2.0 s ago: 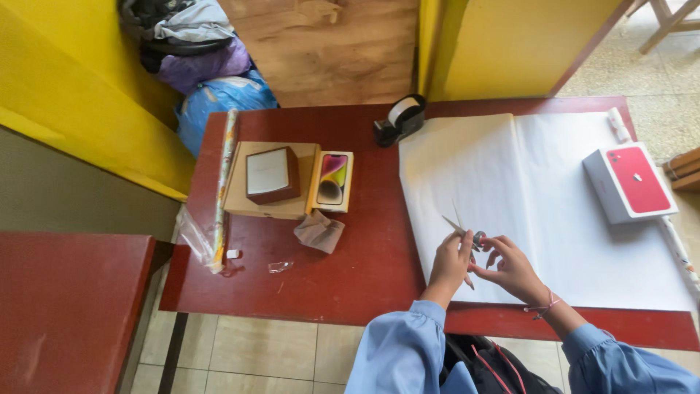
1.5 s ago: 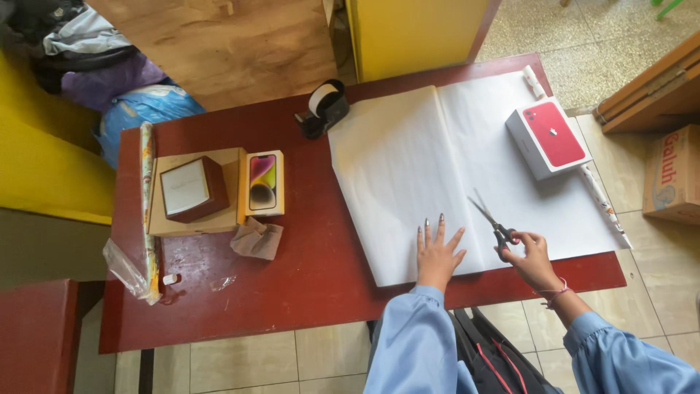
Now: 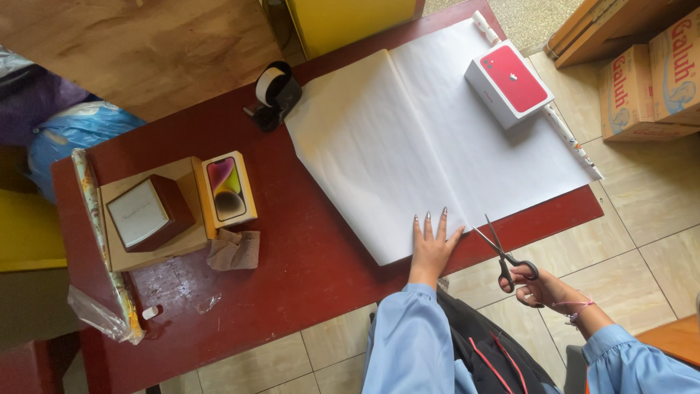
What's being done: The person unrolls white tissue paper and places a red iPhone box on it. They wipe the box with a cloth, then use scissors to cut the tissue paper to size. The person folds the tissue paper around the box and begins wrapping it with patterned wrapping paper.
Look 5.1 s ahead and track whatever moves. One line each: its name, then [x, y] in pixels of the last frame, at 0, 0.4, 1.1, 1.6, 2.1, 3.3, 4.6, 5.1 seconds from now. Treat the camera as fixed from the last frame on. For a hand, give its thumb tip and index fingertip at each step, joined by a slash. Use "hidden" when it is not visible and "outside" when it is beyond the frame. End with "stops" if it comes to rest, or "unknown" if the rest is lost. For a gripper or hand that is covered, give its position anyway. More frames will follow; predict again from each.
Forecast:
black-handled scissors: [502, 254] [502, 256] [493, 244] [491, 239] [489, 239] [487, 240] [486, 233] [485, 230]
right hand: [513, 268]/[506, 283] [517, 270]/[507, 287] [505, 256]/[493, 270] [501, 251]/[492, 266] [499, 252]/[491, 267] [498, 256]/[492, 270] [496, 245]/[489, 258] [495, 243]/[489, 256]

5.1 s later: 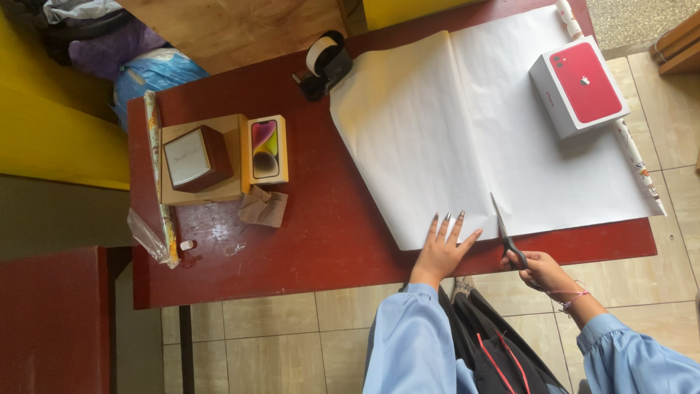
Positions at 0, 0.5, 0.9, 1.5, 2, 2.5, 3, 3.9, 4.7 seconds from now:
black-handled scissors: [505, 236] [504, 233] [507, 232] [501, 225] [501, 225] [502, 222] stops
left hand: [459, 240]/[482, 228] [459, 240]/[482, 227] [459, 241]/[481, 228] [459, 241]/[481, 227] [459, 241]/[481, 227] [460, 243]/[481, 229] [459, 244]/[481, 230] [458, 246]/[478, 233] [470, 220]/[474, 195]
right hand: [512, 252]/[504, 264] [513, 250]/[505, 261] [519, 243]/[504, 256] [512, 241]/[503, 252] [506, 242]/[500, 253] [509, 239]/[502, 251] [509, 239]/[502, 250] [505, 232]/[500, 246] [506, 233]/[500, 246]

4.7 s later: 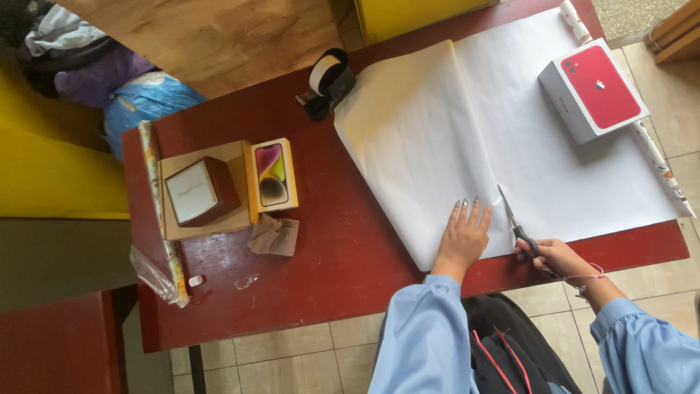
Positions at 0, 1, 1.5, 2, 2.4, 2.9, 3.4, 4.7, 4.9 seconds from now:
black-handled scissors: [515, 227] [502, 222] [502, 220] [500, 216] [500, 210] [500, 212] [499, 207] [497, 195] [496, 195]
left hand: [485, 231]/[488, 205] [487, 223]/[473, 189] [486, 223]/[474, 189] [485, 225]/[473, 190] [485, 206]/[472, 180] [484, 207]/[469, 168] stops
right hand: [523, 242]/[517, 254] [511, 239]/[504, 250] [507, 238]/[504, 252] [506, 233]/[501, 245] [505, 226]/[504, 243] [506, 230]/[502, 242] [505, 223]/[501, 236] [504, 211]/[498, 221] [503, 212]/[500, 225]

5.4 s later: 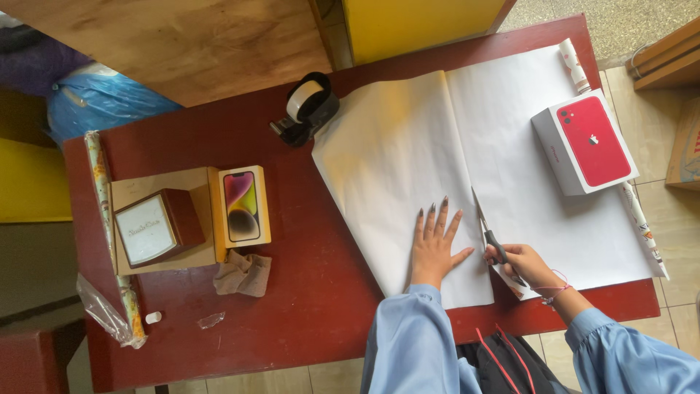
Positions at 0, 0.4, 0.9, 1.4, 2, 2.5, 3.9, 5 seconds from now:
black-handled scissors: [486, 230] [485, 230] [484, 228] [484, 223] [483, 219] [484, 216] [481, 203] [482, 196]
left hand: [473, 250]/[460, 210] [467, 228]/[456, 194] stops
right hand: [493, 249]/[486, 257] [488, 249]/[484, 260] [491, 250]/[483, 254] [491, 247]/[483, 250] [490, 242]/[481, 245] [488, 237]/[480, 242] [488, 226]/[480, 231] [490, 218]/[481, 221]

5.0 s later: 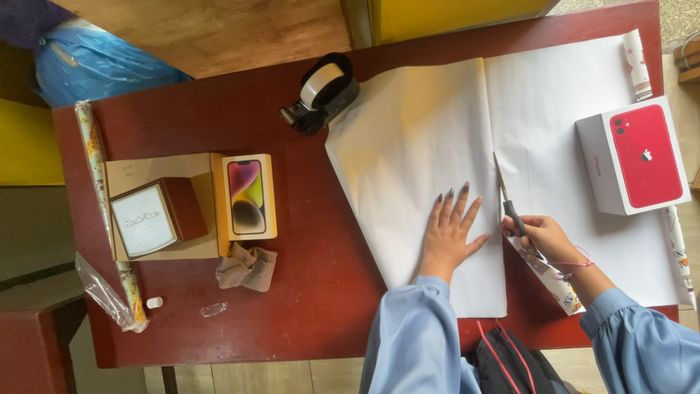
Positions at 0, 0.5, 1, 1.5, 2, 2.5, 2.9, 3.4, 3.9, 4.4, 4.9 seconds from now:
black-handled scissors: [506, 199] [504, 195] [503, 193] [502, 196] [501, 191] [500, 189] [499, 185] [499, 182] [499, 175] [499, 169] [497, 159]
left hand: [488, 235]/[480, 196] [483, 233]/[476, 197] [477, 205]/[469, 170] [482, 199]/[471, 167] [480, 192]/[474, 153] stops
right hand: [513, 224]/[503, 226] [510, 220]/[500, 222] [506, 217]/[499, 225] [506, 220]/[496, 227] [500, 212]/[494, 222] [502, 212]/[494, 218] [500, 207]/[493, 216] [502, 206]/[494, 213] [504, 203]/[493, 203] [500, 189]/[495, 200] [502, 182]/[493, 188]

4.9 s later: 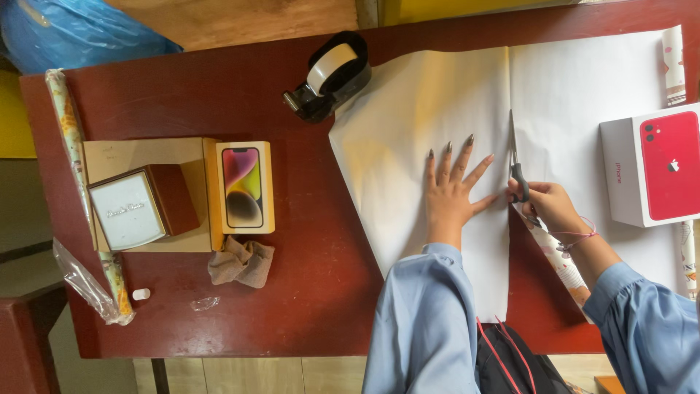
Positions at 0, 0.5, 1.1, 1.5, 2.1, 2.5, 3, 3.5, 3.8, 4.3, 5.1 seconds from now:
black-handled scissors: [515, 163] [515, 157] [515, 152] [513, 148] [514, 148] [513, 145] [512, 143] [514, 141] [515, 130] [513, 124] [517, 110]
right hand: [518, 188]/[507, 193] [519, 183]/[508, 188] [514, 172]/[507, 188] [514, 169]/[507, 186] [514, 169]/[506, 184] [511, 162]/[504, 183] [512, 163]/[505, 181] [513, 160]/[508, 175] [514, 147]/[509, 163] [512, 145]/[506, 156] [518, 136]/[512, 142]

